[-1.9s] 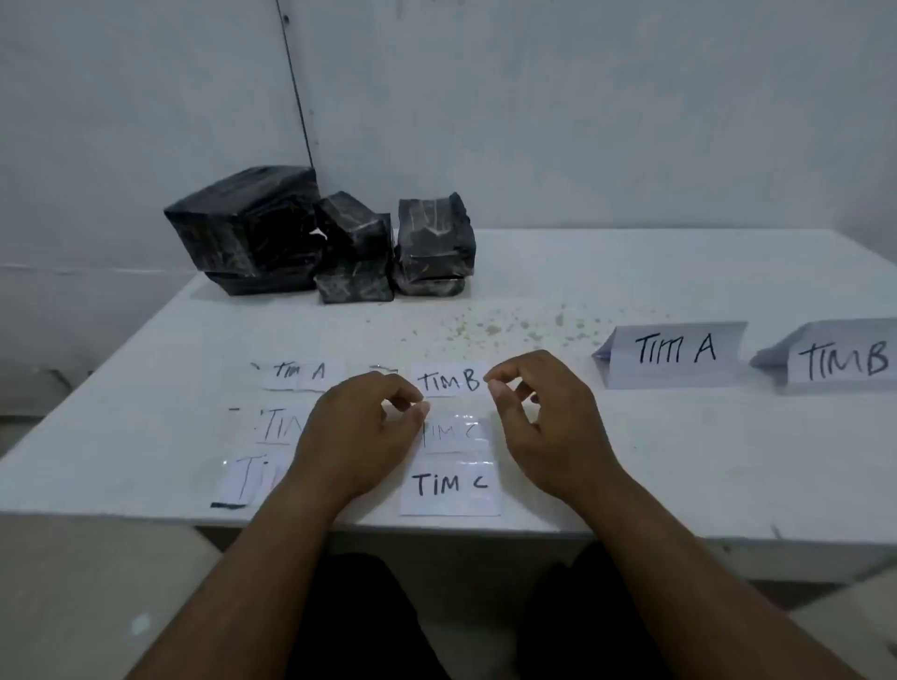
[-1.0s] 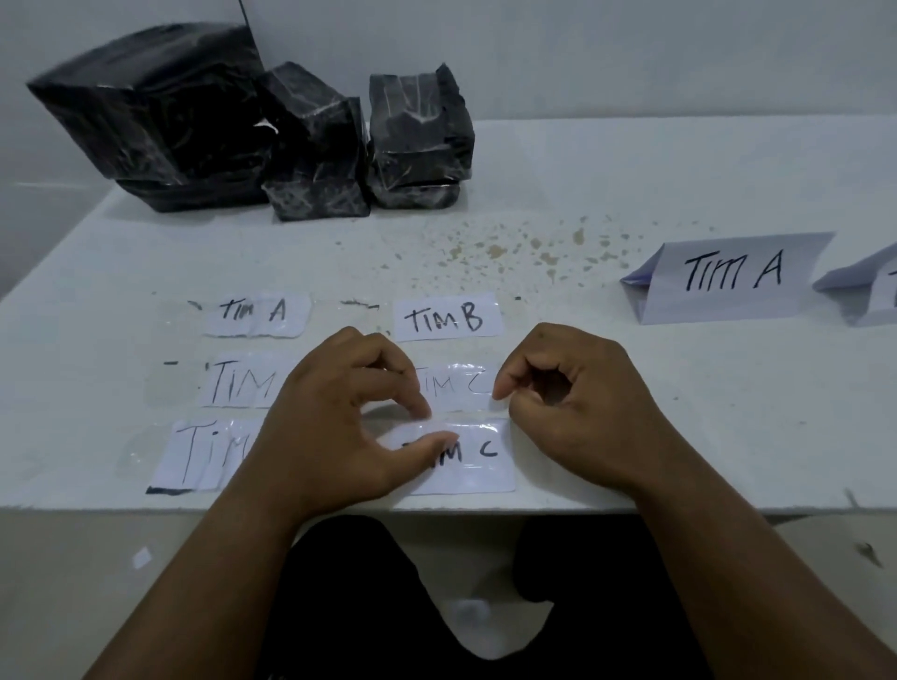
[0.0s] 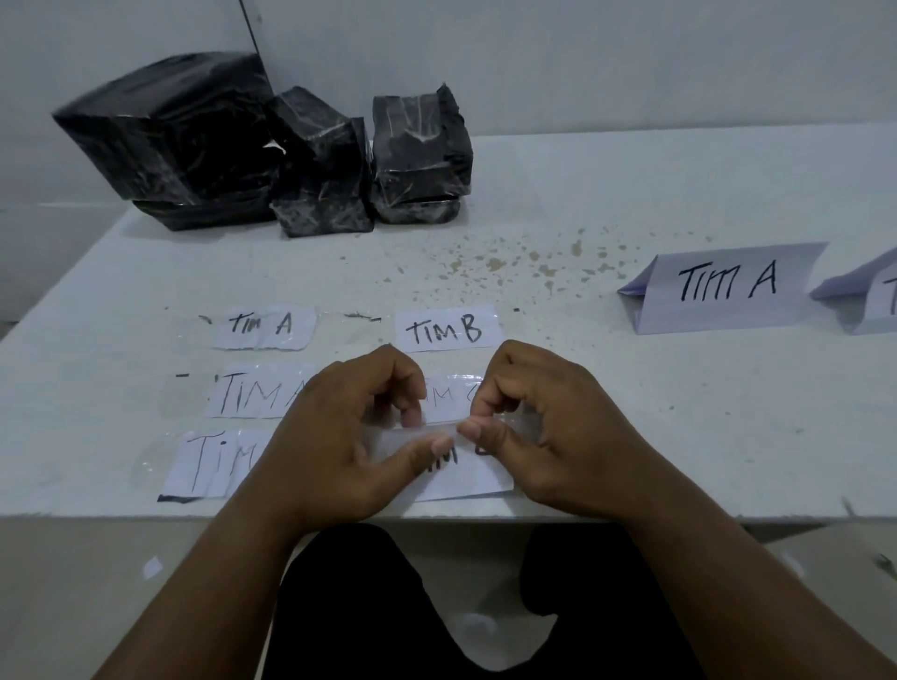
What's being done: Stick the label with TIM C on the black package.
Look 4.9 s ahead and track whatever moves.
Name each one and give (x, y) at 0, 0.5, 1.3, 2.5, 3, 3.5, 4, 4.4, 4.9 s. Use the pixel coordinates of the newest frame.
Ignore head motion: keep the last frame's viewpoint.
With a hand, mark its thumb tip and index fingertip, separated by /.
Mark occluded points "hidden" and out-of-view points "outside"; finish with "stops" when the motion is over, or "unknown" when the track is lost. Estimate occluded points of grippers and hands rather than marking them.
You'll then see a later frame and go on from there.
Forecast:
TIM C label with bold lettering: (448, 460) (430, 374) (402, 118) (457, 93) (385, 6) (486, 301) (506, 419) (513, 437) (542, 442)
large flat black package: (422, 146) (422, 146) (422, 146) (416, 98) (338, 209) (484, 398) (509, 489) (539, 496) (539, 496)
left hand: (451, 441)/(426, 410) (379, 375)/(349, 407) (321, 112)/(361, 143) (425, 121)/(398, 112) (298, 248)/(273, 160) (400, 511)/(393, 332) (428, 581)/(440, 389) (450, 464)/(429, 409) (468, 412)/(447, 442)
right hand: (460, 420)/(477, 424) (533, 329)/(509, 359) (471, 92)/(456, 104) (516, 97)/(521, 74) outside (572, 270)/(577, 264) (573, 396)/(576, 365) (585, 405)/(591, 421) (611, 394)/(625, 432)

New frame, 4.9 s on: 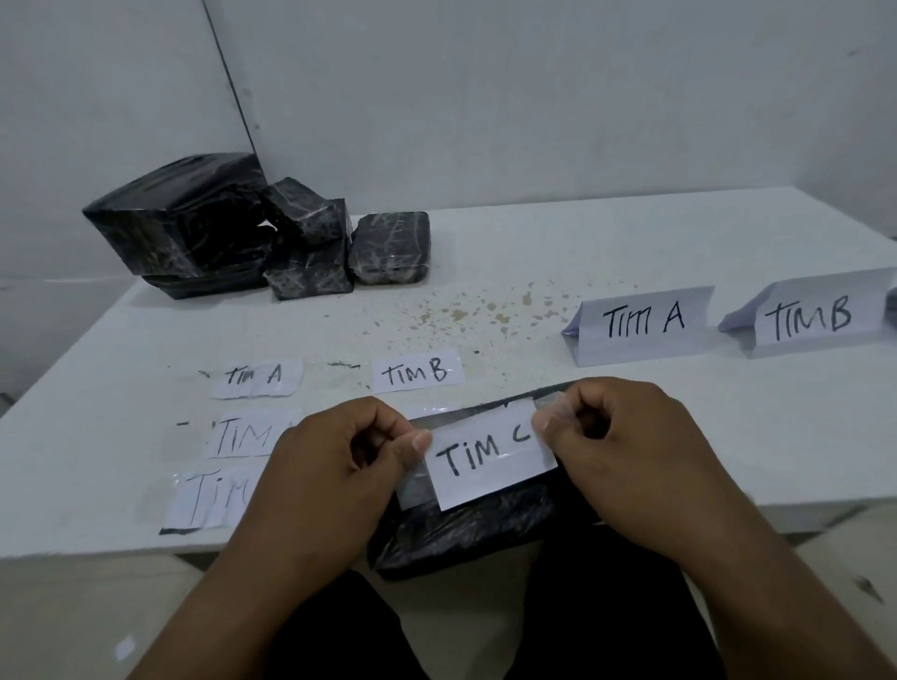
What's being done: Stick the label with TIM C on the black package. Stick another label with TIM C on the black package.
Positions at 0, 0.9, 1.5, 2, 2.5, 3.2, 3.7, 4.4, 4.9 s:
TIM C label with bold lettering: (488, 453) (497, 459) (498, 459) (498, 446) (496, 456) (667, 402) (655, 409) stops
TIM C label with thin lettering: (417, 424) (417, 424) (417, 424) (417, 424) (417, 424) (417, 424) (417, 424) (413, 426) (401, 259)
large flat black package: (486, 498) (486, 498) (486, 498) (503, 467) (500, 483) (658, 424) stops
left hand: (425, 429)/(409, 456) (449, 445)/(426, 462) (457, 442)/(427, 450) (479, 513)/(497, 470) (440, 570)/(426, 458) (606, 505)/(574, 422) (393, 420)/(387, 384) (400, 407)/(399, 415) (310, 272)/(301, 264)
right hand: (539, 410)/(552, 440) (545, 422)/(559, 442) (544, 428)/(565, 427) (491, 485)/(473, 407) (488, 508)/(527, 383) (572, 423)/(559, 374) (425, 438)/(419, 391) (418, 410)/(418, 401) (433, 239)/(433, 247)

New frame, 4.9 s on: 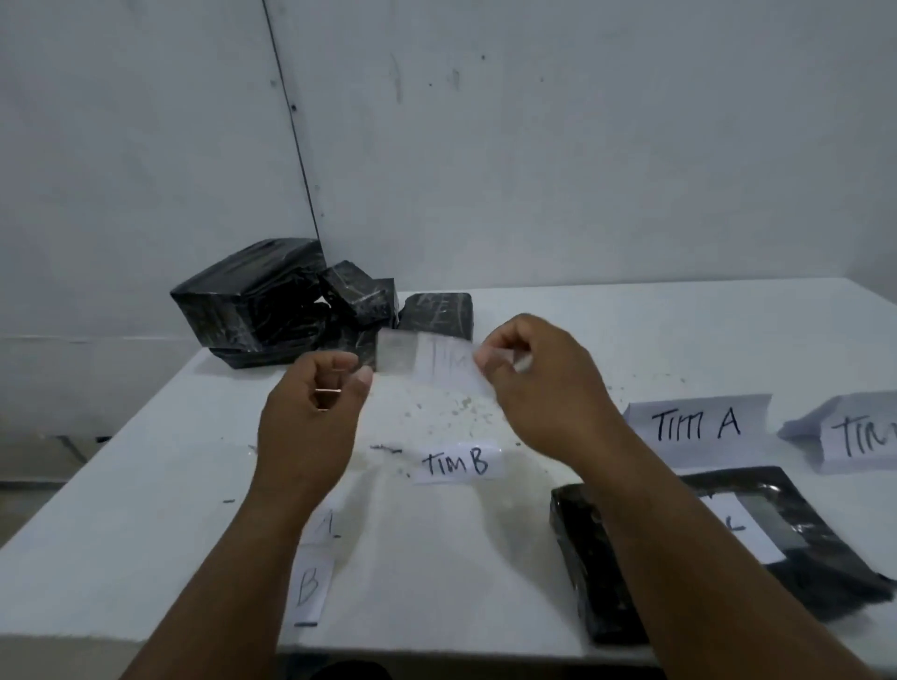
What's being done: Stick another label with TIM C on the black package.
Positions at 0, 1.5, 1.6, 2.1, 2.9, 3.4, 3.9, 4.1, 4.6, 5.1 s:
TIM C label with thin lettering: (453, 363) (493, 291) (484, 293) (418, 366) (421, 499) (437, 494) (439, 507) (435, 510) stops
rounded black package: (436, 317) (450, 321) (444, 333) (407, 509) (433, 541) stops
left hand: (366, 369)/(358, 361) (483, 343)/(446, 306) (462, 366)/(437, 314) (368, 619)/(375, 512) (338, 508)/(334, 511) (349, 488)/(346, 509) (360, 496)/(352, 517) (354, 497)/(348, 517) (356, 500)/(348, 518) (364, 506)/(345, 518)
right hand: (484, 346)/(484, 354) (527, 294)/(546, 288) (518, 291)/(539, 284) (474, 335)/(472, 331) (466, 460)/(463, 460) (484, 446)/(492, 468) (481, 463)/(490, 479) (477, 468)/(488, 485) stops

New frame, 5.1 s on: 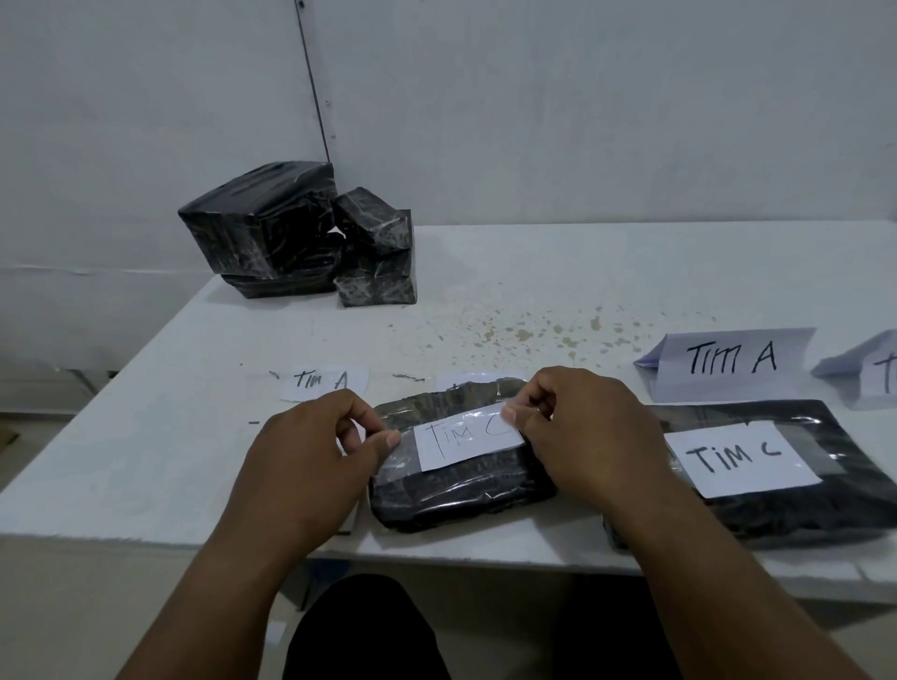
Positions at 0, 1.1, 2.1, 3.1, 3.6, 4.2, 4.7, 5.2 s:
TIM C label with thin lettering: (468, 436) (471, 433) (465, 430) (461, 435) (464, 432) (459, 418) (684, 384) (697, 415)
large flat black package: (748, 475) (748, 475) (748, 475) (748, 475) (748, 475) (748, 475) (748, 475) (718, 518)
rounded black package: (462, 458) (467, 456) (461, 450) (453, 448) (457, 446) (474, 429) (705, 397) (705, 428)
left hand: (395, 425)/(377, 435) (453, 466)/(465, 436) (436, 471)/(449, 432) (407, 468)/(371, 442) (411, 464)/(335, 415) (494, 499)/(452, 356) (795, 519)/(691, 301) (698, 452)/(600, 404)
right hand: (509, 395)/(520, 411) (512, 402)/(532, 363) (414, 500)/(459, 399) (402, 507)/(508, 387) (399, 498)/(516, 383) (644, 417)/(641, 398) (726, 382)/(749, 371) (802, 397)/(789, 404)

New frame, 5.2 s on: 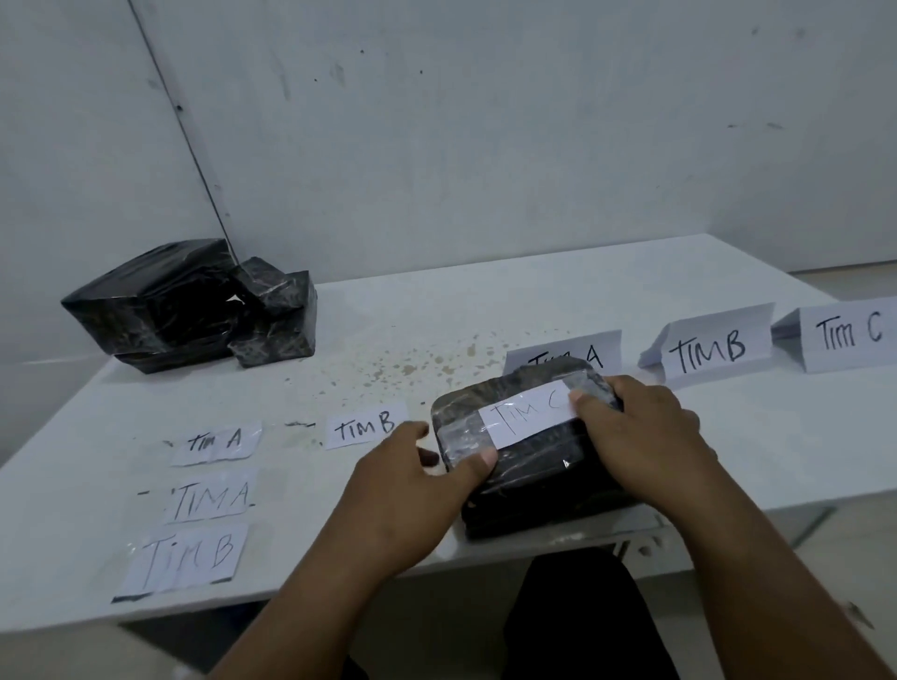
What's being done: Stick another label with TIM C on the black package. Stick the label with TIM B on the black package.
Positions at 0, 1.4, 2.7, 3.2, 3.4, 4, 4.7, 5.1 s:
TIM C label with thin lettering: (528, 414) (350, 370) (398, 446) stops
TIM B label with bold lettering: (366, 425) (366, 425) (366, 425) (366, 425) (356, 410) (286, 364) (262, 268) (297, 266)
large flat black package: (554, 498) (360, 454) (444, 527) stops
rounded black package: (530, 423) (357, 383) (408, 466) stops
left hand: (492, 442)/(442, 417) (277, 396)/(286, 406) (273, 420)/(289, 433) (339, 434)/(345, 406) (341, 414)/(340, 414) (229, 356)/(206, 332) (155, 302)/(146, 290) (292, 289)/(265, 263)
right hand: (579, 385)/(588, 393) (406, 364)/(418, 383) (355, 388)/(389, 386) (335, 384)/(350, 384) (351, 392)/(358, 394) (305, 330)/(306, 339) (292, 265)/(306, 256) (321, 264)/(329, 253)

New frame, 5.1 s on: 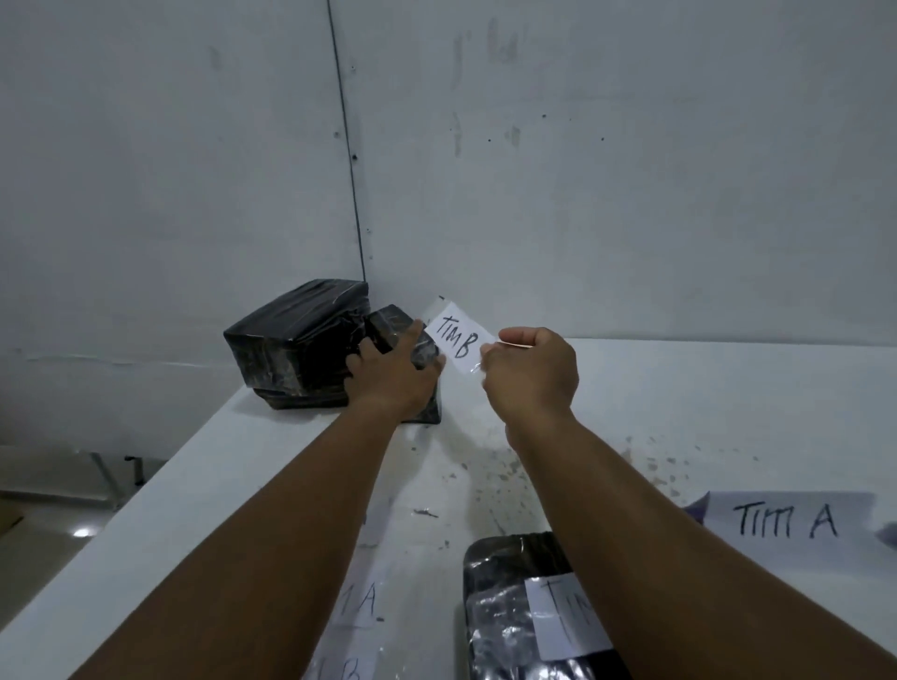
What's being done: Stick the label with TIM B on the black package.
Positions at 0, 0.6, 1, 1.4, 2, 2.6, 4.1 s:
TIM B label with bold lettering: (458, 336) (467, 315) (470, 312) (490, 292) (595, 447) (622, 537) (620, 559)
small black box package: (399, 336) (407, 334) (408, 338) (463, 369) (597, 558) (623, 617) (623, 617)
left hand: (444, 357)/(417, 322) (418, 366)/(403, 326) (427, 352)/(395, 340) (453, 393)/(426, 337) (545, 651)/(497, 473) (517, 512)/(509, 533) (514, 526)/(506, 570)
right hand: (490, 342)/(503, 333) (505, 323)/(511, 313) (507, 321)/(514, 309) (545, 300)/(561, 286) (687, 413)/(696, 374) (699, 493)/(700, 441) (708, 517)/(722, 545)

